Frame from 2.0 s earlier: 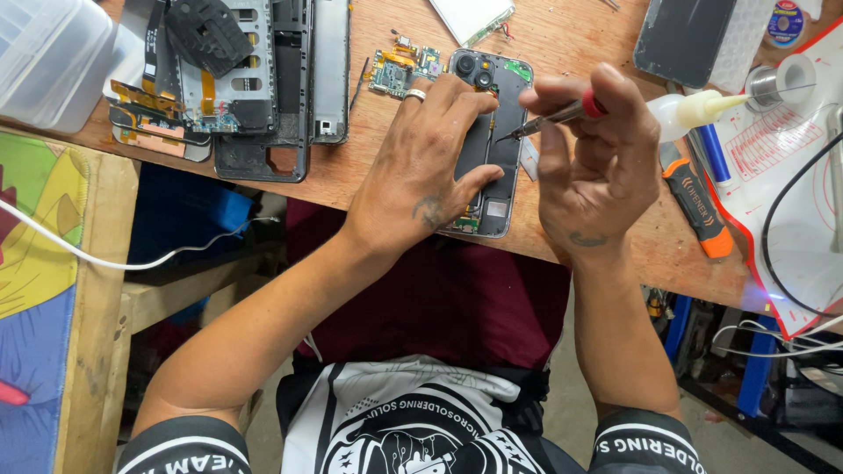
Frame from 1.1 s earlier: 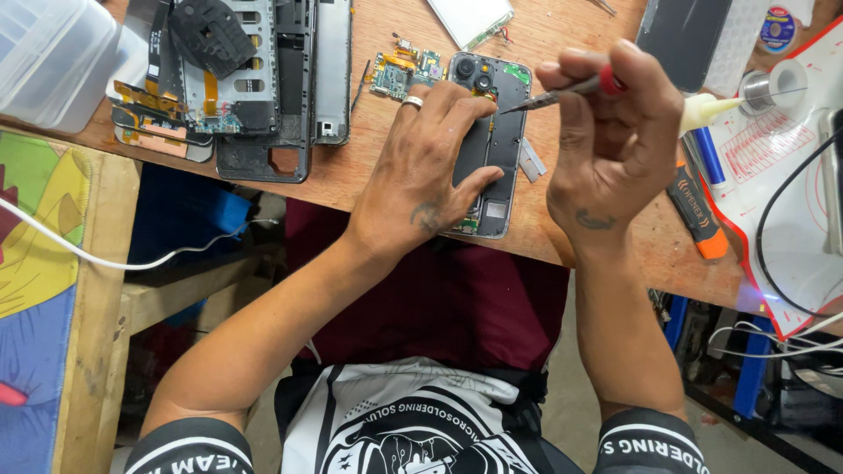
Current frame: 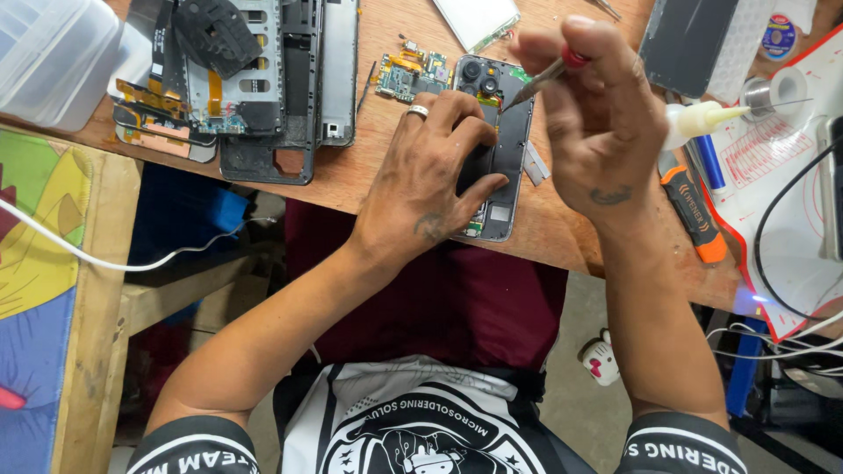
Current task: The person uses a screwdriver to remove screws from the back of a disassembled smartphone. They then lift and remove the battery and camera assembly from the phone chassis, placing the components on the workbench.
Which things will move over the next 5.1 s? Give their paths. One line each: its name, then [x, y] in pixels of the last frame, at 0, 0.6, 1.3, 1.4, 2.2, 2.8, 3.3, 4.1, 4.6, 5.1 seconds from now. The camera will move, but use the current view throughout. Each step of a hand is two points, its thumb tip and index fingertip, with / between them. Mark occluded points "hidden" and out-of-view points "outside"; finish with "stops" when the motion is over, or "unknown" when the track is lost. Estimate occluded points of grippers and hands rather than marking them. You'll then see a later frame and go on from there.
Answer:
red-capped precision screwdriver: [543, 80] [559, 56] [552, 68] [557, 68] [609, 54] [600, 55] [596, 61] [594, 56] [595, 58] [596, 51]
left hand: [501, 184]/[488, 141] [501, 184]/[489, 143] [492, 159]/[496, 140] [491, 159]/[496, 140] [492, 164]/[498, 142] [489, 166]/[497, 143] [490, 167]/[498, 140] [489, 163]/[498, 140] [488, 163]/[500, 142] [481, 167]/[501, 144]
right hand: [538, 90]/[569, 32] [544, 74]/[591, 5] [533, 87]/[591, 18] [531, 77]/[589, 10] [579, 61]/[665, 8] [571, 61]/[649, 10] [555, 72]/[636, 15] [576, 66]/[636, 7] [572, 67]/[638, 5] [555, 79]/[647, 12]

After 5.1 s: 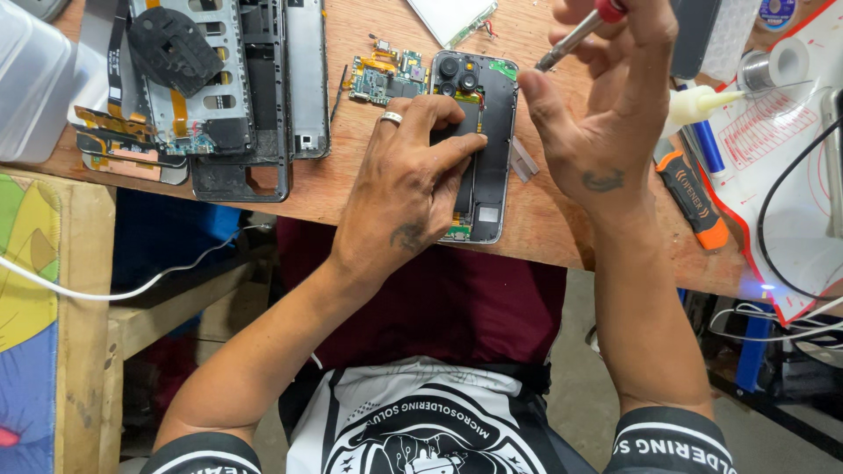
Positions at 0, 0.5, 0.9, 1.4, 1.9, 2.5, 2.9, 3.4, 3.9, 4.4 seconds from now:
red-capped precision screwdriver: [574, 38] [579, 63] [572, 63] [571, 72] [567, 75] [569, 76] [572, 61] [573, 59] [567, 61] [591, 58]
grey inner cover plate: [495, 137] [495, 137] [495, 137] [495, 137] [495, 137] [495, 137] [495, 137] [495, 137] [495, 137] [515, 132]
left hand: [463, 167]/[482, 142] [466, 166]/[483, 142] [467, 166]/[485, 142] [468, 166]/[482, 142] [467, 164]/[486, 139] [472, 175]/[481, 143] [478, 215]/[482, 141] [479, 202]/[515, 149] [469, 205]/[494, 166] [478, 193]/[491, 161]
right hand: [533, 70]/outside [557, 71]/[636, 9] [544, 75]/[616, 15] [527, 87]/[612, 25] [542, 83]/[592, 21] [536, 86]/[603, 21] [535, 81]/[616, 14] [535, 71]/[617, 9] [541, 66]/[614, 8] [558, 64]/[652, 11]

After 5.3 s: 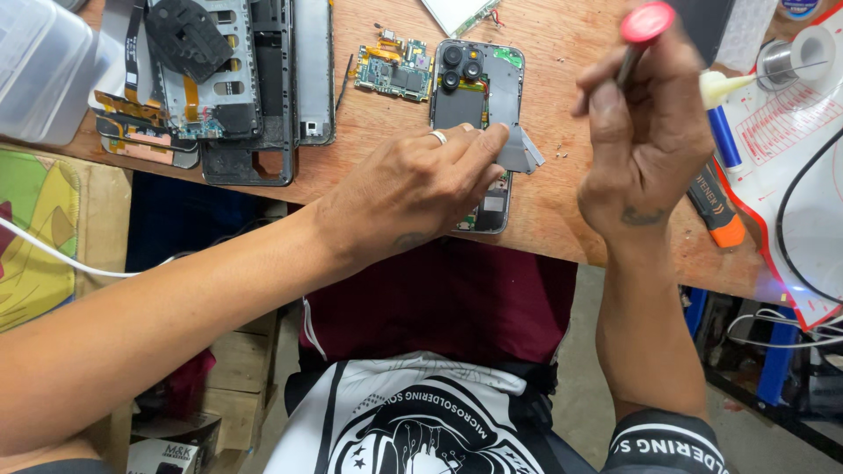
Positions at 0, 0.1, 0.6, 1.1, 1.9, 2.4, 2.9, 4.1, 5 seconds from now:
red-capped precision screwdriver: [628, 66] [615, 98] [546, 179] [539, 200] [661, 132] [563, 8] [545, 2] [519, 16] [536, 3]
opened smartphone with camera lenses: [474, 137] [475, 135] [474, 130] [468, 131] [462, 140] stops
grey inner cover plate: [506, 111] [506, 108] [504, 106] [496, 107] [490, 120] [480, 117] stops
left hand: [497, 174]/[494, 141] [500, 172]/[488, 146] [472, 170]/[479, 140] [460, 170]/[482, 119] [464, 162]/[479, 136] [465, 181]/[474, 138] [460, 179]/[468, 136] [462, 178]/[468, 141] [462, 174]/[487, 134]
right hand: [604, 79]/[632, 40] [594, 116]/[593, 83] [525, 163]/[526, 150] [505, 188]/[516, 156] [610, 120]/[600, 92] [529, 24]/outside [528, 17]/outside [507, 15]/outside [530, 16]/outside

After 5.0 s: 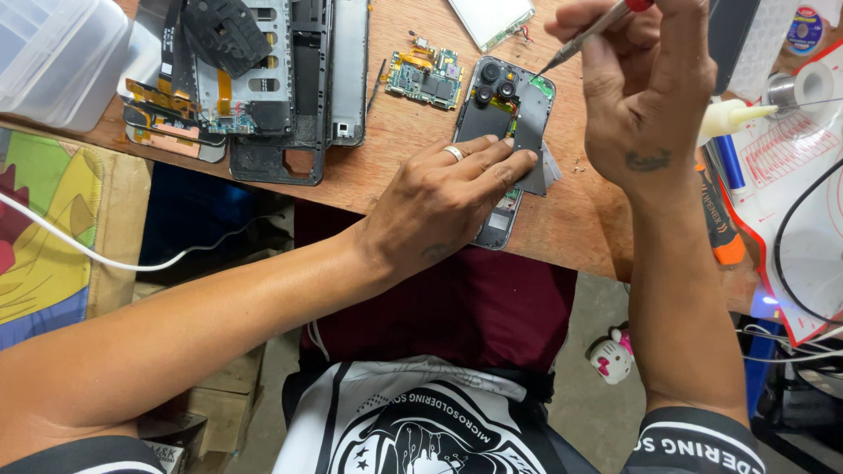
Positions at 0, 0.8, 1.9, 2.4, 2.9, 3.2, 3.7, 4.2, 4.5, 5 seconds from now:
red-capped precision screwdriver: [590, 34] [611, 33] [590, 44] [611, 39] [609, 43] [613, 42] [612, 36] [612, 34] [575, 28] [555, 23]
right hand: [581, 45]/outside [599, 28]/[651, 1] [575, 58]/outside [607, 51]/[647, 1] [585, 41]/outside [600, 53]/outside [600, 49]/outside [617, 37]/[655, 2] [574, 32]/[616, 1] [546, 28]/outside

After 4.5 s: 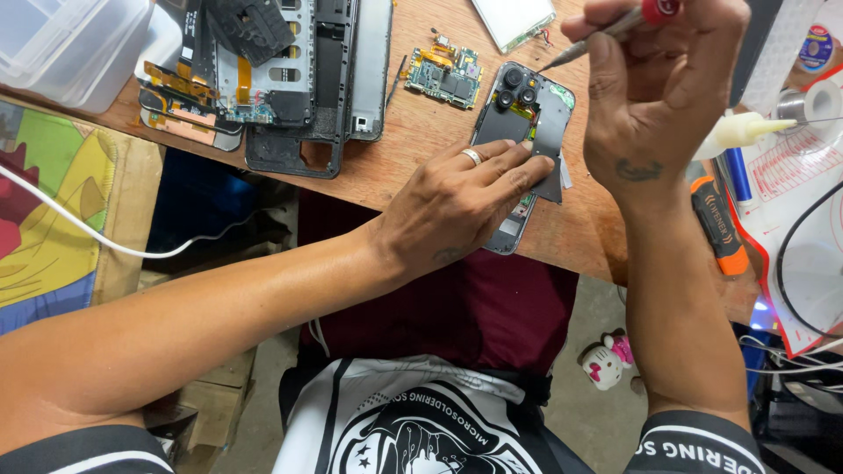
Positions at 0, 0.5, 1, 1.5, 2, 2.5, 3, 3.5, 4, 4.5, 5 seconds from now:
red-capped precision screwdriver: [610, 34] [590, 28] [580, 19] [586, 25] [579, 21] [587, 23] [602, 23] [560, 41] [550, 37] [552, 31] [562, 36]
right hand: [606, 39]/[656, 9] [580, 33]/[629, 6] [559, 25]/outside [556, 28]/outside [578, 38]/outside [584, 23]/[610, 1] [585, 28]/[639, 1] [534, 49]/outside [514, 54]/outside [553, 30]/outside [529, 56]/outside

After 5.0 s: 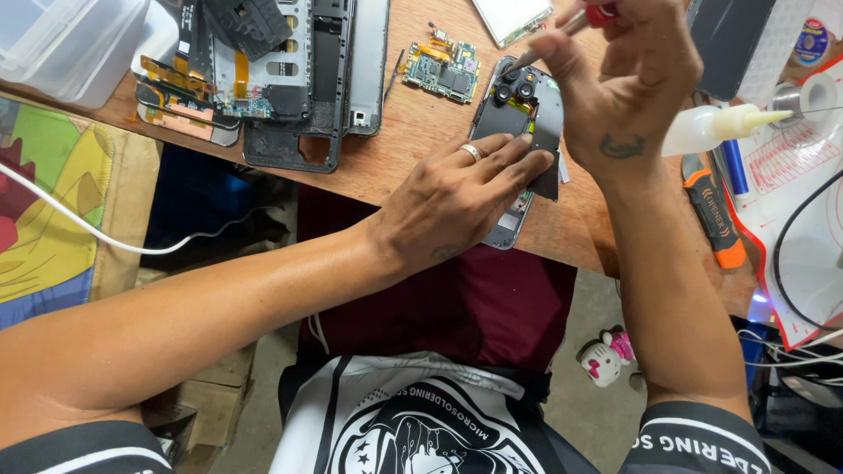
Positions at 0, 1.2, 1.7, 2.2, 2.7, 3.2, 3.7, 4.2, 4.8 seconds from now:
red-capped precision screwdriver: [564, 33] [562, 28] [696, 43] [589, 135] [600, 132] [599, 139] [607, 130] [621, 120] [614, 123]
left hand: [515, 188]/[542, 149] [518, 191]/[542, 151] [515, 192]/[540, 152] [512, 190]/[539, 149] [506, 180]/[516, 151] [503, 193]/[520, 155] [503, 202]/[517, 155] [502, 192]/[514, 160] [504, 103]/[517, 51]
right hand: [530, 52]/outside [541, 45]/outside [663, 62]/[670, 31] [547, 129]/[576, 98] [551, 125]/[585, 94] [552, 131]/[590, 106] [556, 127]/[592, 98] [560, 123]/[596, 101] [556, 120]/[592, 99]

